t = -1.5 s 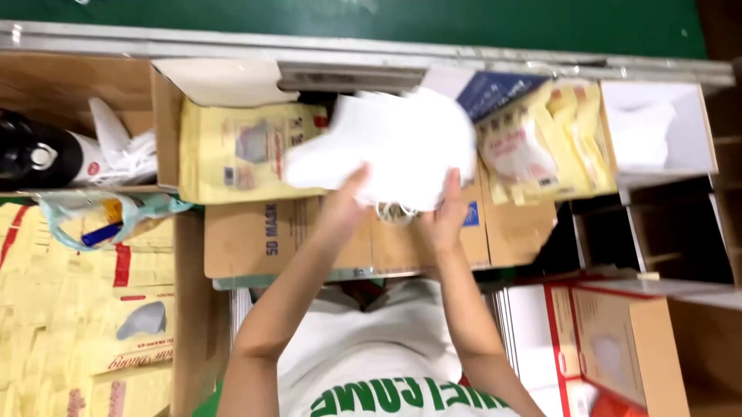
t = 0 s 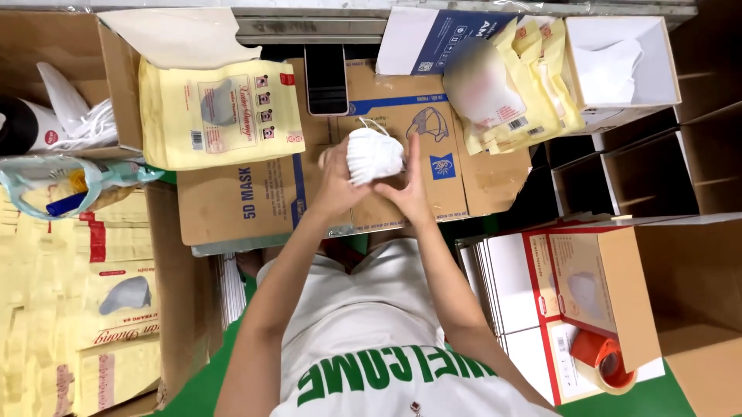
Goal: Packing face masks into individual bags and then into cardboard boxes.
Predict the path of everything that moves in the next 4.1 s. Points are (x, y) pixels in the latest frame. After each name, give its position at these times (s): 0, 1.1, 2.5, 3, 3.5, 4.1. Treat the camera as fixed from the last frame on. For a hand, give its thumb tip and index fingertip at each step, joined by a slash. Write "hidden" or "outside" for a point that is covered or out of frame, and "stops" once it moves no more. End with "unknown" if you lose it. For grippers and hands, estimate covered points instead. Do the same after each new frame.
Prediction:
stack of white face masks: (374, 155) (406, 148) (426, 178) hidden hidden hidden
yellow mask bag: (226, 112) (227, 113) (360, 195) (365, 196) (366, 183) (381, 154)
left hand: (371, 180)/(348, 134) (278, 113)/(268, 108) (385, 194)/(376, 178) (385, 171)/(379, 162) (382, 155)/(381, 151) (358, 146)/(360, 142)
right hand: (371, 194)/(407, 137) (417, 158)/(420, 149) (421, 182)/(431, 149) (411, 200)/(408, 196) (415, 184)/(419, 159) (411, 184)/(445, 134)

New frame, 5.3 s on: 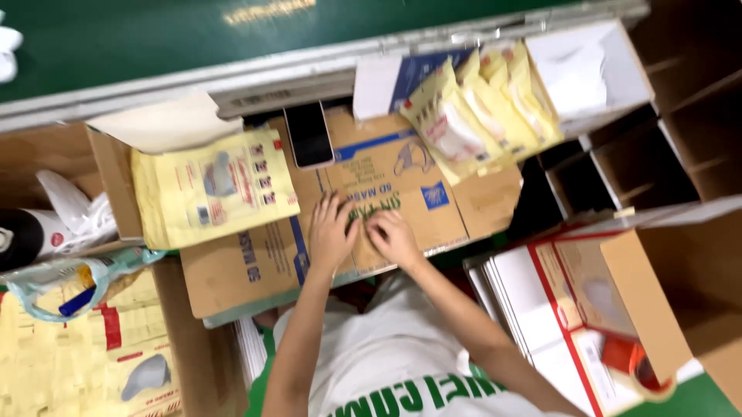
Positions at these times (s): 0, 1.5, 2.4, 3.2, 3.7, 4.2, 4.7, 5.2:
stack of white face masks: hidden outside outside outside outside (407, 132) (359, 181) (360, 184)
left hand: (357, 219)/(351, 201) (351, 221)/(343, 203) (357, 222)/(351, 204) (287, 159)/(279, 140) (111, 19)/outside (380, 197)/(369, 137) (377, 220)/(341, 159) (357, 207)/(335, 167)
right hand: (369, 229)/(370, 224) (364, 227)/(364, 222) (371, 230)/(372, 225) (370, 229)/(370, 225) (368, 221)/(367, 216) (390, 176)/(391, 147) (350, 217)/(376, 160) (354, 215)/(377, 164)

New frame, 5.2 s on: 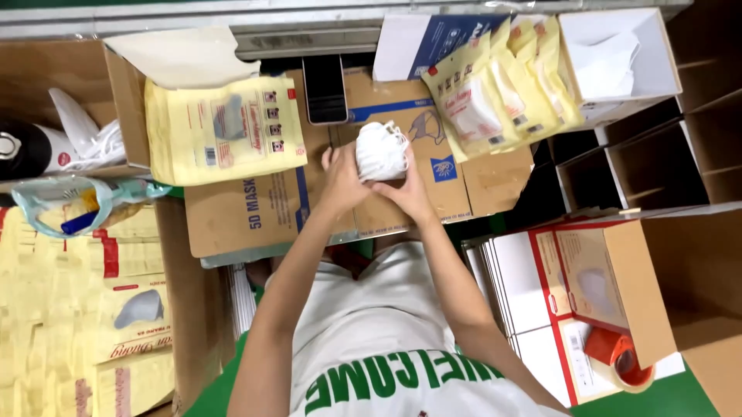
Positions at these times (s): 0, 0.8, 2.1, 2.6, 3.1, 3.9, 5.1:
stack of white face masks: (381, 152) (406, 144) (405, 175) (400, 167) (409, 171) hidden hidden
yellow mask bag: (230, 127) (233, 125) (362, 130) (364, 162) (369, 200) (361, 209) (404, 124)
left hand: (375, 175)/(356, 131) (290, 124)/(268, 112) (372, 173)/(356, 129) (356, 146)/(357, 108) (372, 191)/(372, 178) (388, 183)/(374, 174) (400, 122)/(399, 84)
right hand: (372, 183)/(401, 132) (420, 153)/(420, 145) (421, 170)/(431, 152) (412, 166)/(414, 144) (413, 176)/(417, 150) (403, 206)/(394, 189) (517, 138)/(575, 120)

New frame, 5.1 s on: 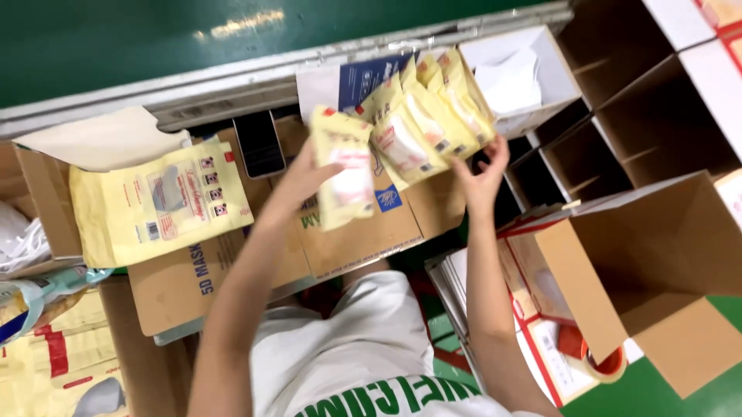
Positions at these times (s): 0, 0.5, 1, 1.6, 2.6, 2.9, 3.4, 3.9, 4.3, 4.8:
yellow mask bag: (343, 168) (385, 144) (332, 221) (333, 226) (332, 221) (329, 221) (328, 222) (332, 219) (330, 216) (313, 213)
bunch of filled yellow mask bags: (450, 107) (437, 105) (422, 157) (411, 174) (408, 173) (407, 170) (407, 172) (411, 171) (454, 182) (620, 225)
left hand: (340, 167)/(333, 132) (392, 134)/(341, 102) (306, 234)/(312, 224) (305, 237)/(312, 229) (302, 233)/(309, 225) (299, 234)/(307, 224) (299, 234)/(308, 224) (303, 230)/(310, 222) (301, 230)/(308, 221) (294, 223)/(296, 209)
right hand: (452, 160)/(499, 134) (423, 139)/(479, 103) (448, 176)/(451, 162) (435, 190)/(442, 171) (433, 187)/(440, 168) (431, 186)/(438, 167) (432, 188)/(439, 169) (435, 187)/(442, 168) (496, 206)/(517, 182) (654, 243)/(654, 230)

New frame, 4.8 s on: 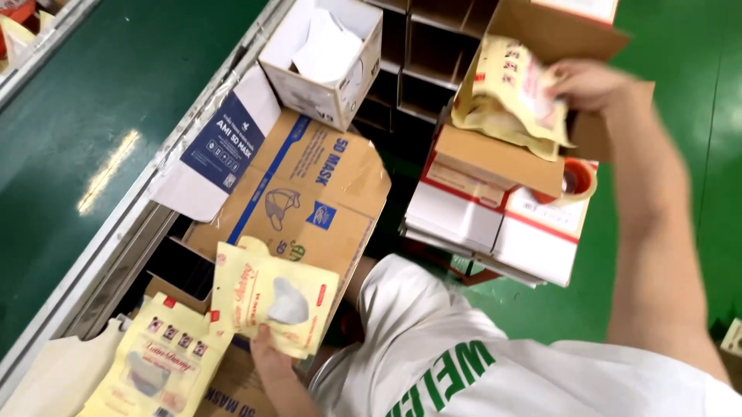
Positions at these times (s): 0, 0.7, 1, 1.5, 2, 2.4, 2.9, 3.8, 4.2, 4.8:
yellow mask bag: (275, 299) (469, 125) (522, 117) (509, 110) (494, 142) stops
left hand: (265, 323)/(259, 307) (458, 187)/(457, 171) (393, 234)/(371, 201) (331, 277)/(317, 262) (318, 281)/(313, 273) (313, 283)/(305, 273) (316, 284)/(310, 275) (311, 283)/(303, 274) stops
right hand: (546, 90)/(538, 78) (518, 133)/(492, 104) (538, 120)/(532, 91) (499, 137)/(491, 118) (352, 238)/(339, 231) (302, 268)/(296, 270) (301, 271)/(294, 273) (298, 268)/(292, 270) stops

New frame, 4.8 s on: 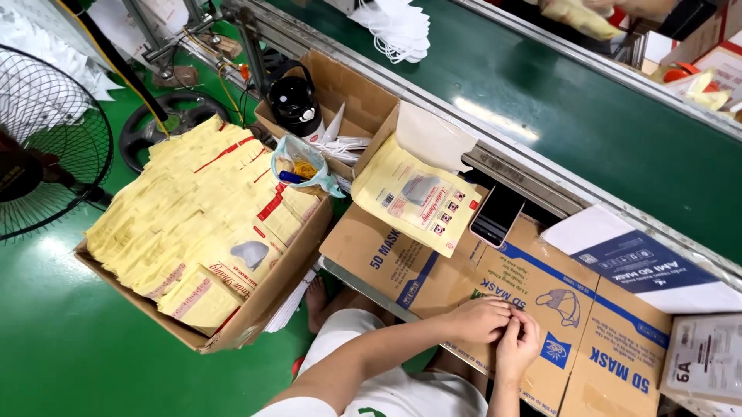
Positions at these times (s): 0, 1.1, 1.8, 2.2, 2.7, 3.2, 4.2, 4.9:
stack of white face masks: (394, 28) (489, 70) (526, 307) (516, 289) (515, 302) (537, 317) (539, 329) hidden
yellow mask bag: (417, 197) (417, 197) (417, 197) (417, 197) (415, 190) (429, 185) (517, 286) (497, 310)
left hand: (501, 331)/(508, 324) (500, 94)/(502, 88) (497, 320)/(520, 267) (491, 308)/(495, 271) (449, 224)/(449, 216) (453, 214)/(456, 207) (514, 301)/(544, 255) (516, 297)/(523, 293)
right hand: (516, 317)/(514, 310) (513, 310)/(516, 306) (505, 326)/(562, 309) (492, 310)/(554, 301) (512, 324)/(526, 318) (532, 334)/(543, 331) (542, 343)/(562, 331) (528, 349)/(524, 336)

